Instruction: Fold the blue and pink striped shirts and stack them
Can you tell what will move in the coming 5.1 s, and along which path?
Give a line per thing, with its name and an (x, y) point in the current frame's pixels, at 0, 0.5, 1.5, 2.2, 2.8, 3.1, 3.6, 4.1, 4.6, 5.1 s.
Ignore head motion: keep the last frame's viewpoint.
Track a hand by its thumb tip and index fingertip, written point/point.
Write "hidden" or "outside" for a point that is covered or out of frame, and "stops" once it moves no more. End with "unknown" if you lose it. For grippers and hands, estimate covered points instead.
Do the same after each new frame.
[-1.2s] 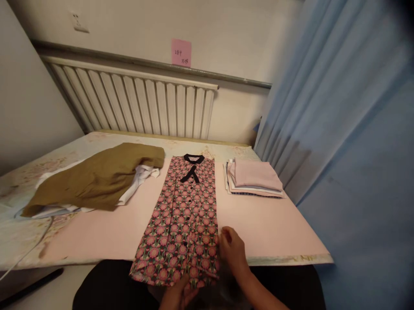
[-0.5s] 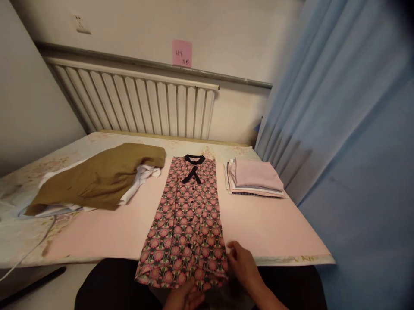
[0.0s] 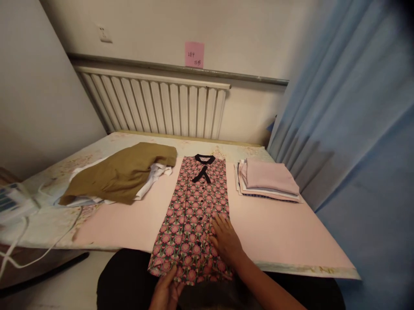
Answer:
left hand: (180, 266)/(177, 257) (168, 262)/(166, 253) (166, 275)/(161, 269) (165, 259)/(163, 251) (163, 264)/(161, 249) (159, 266)/(160, 258) (156, 268)/(158, 270) (156, 268)/(157, 267) (158, 264)/(161, 256) (162, 269)/(162, 264)
right hand: (211, 235)/(210, 220) (196, 221)/(192, 212) (167, 281)/(160, 274) (162, 253)/(159, 255) (165, 246)/(159, 249) (162, 258)/(162, 263) (157, 270)/(160, 271) (154, 274)/(158, 280) (169, 259)/(166, 251) (162, 279)/(154, 272)

